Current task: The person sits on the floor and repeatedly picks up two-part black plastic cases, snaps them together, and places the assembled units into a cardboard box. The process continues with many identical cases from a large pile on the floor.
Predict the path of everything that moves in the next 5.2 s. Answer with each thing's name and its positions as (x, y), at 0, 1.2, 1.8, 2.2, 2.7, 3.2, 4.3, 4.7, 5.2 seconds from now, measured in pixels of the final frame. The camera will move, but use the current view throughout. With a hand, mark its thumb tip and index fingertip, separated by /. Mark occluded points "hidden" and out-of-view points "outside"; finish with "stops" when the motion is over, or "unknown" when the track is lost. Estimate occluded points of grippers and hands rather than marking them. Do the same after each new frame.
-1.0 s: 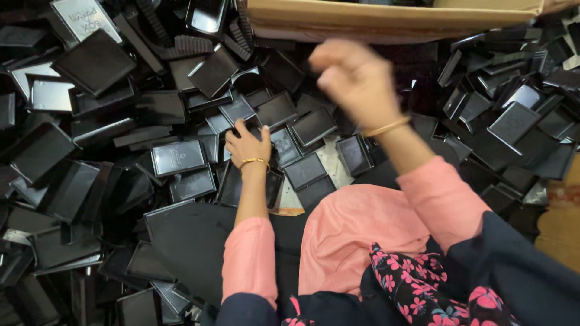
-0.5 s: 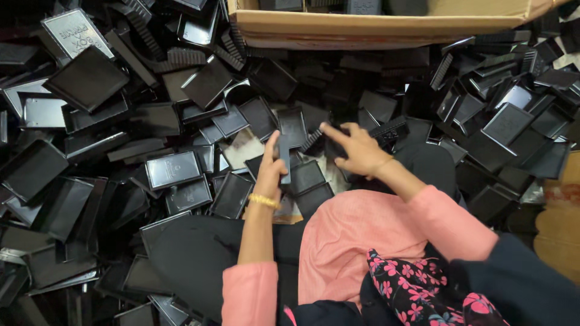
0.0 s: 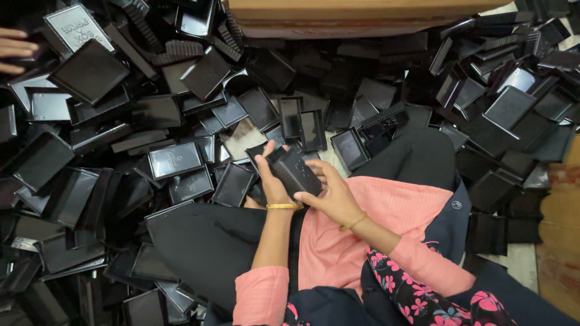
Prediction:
black plastic case tray: (290, 117) (290, 117) (259, 173) (275, 168) (292, 173) (293, 185) hidden hidden hidden
black plastic case lid: hidden hidden (300, 118) (321, 143) (315, 162) (301, 179) hidden hidden hidden
black plastic case tray: hidden hidden hidden hidden (256, 158) (256, 158) (267, 157) (280, 181) (279, 173)
black plastic case lid: hidden hidden hidden hidden hidden hidden (322, 152) (299, 167) (296, 168)
left hand: (257, 158)/(273, 143) (282, 126)/(276, 119) (259, 184)/(243, 150) (249, 156)/(263, 139) (265, 156)/(286, 147) (266, 150)/(291, 155) (252, 151)/(246, 141) (265, 157)/(269, 142) (257, 153)/(279, 142)
right hand: (298, 197)/(308, 167) (366, 44)/(349, 41) (306, 138)/(310, 102) (335, 161)/(331, 139) (311, 189)/(321, 153) (311, 191)/(304, 177) (323, 166)/(323, 140) (296, 190)/(302, 157) (289, 195)/(297, 157)

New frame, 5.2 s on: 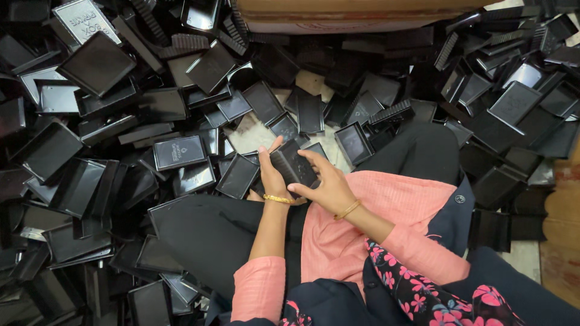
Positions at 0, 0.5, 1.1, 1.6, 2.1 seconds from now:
black plastic case tray: (282, 168) (294, 179) hidden hidden hidden
black plastic case tray: hidden hidden (282, 178) (276, 161) (294, 162)
black plastic case lid: (310, 113) (310, 113) (310, 113) (313, 131) (318, 150)
left hand: (260, 149)/(282, 137) (271, 142)/(268, 161) (269, 164)/(265, 162) (276, 162)/(262, 141) (270, 146)/(286, 137)
right hand: (291, 190)/(300, 153) (307, 185)/(305, 173) (310, 86)/(307, 73) (332, 143)/(335, 133) (311, 175)/(320, 143)

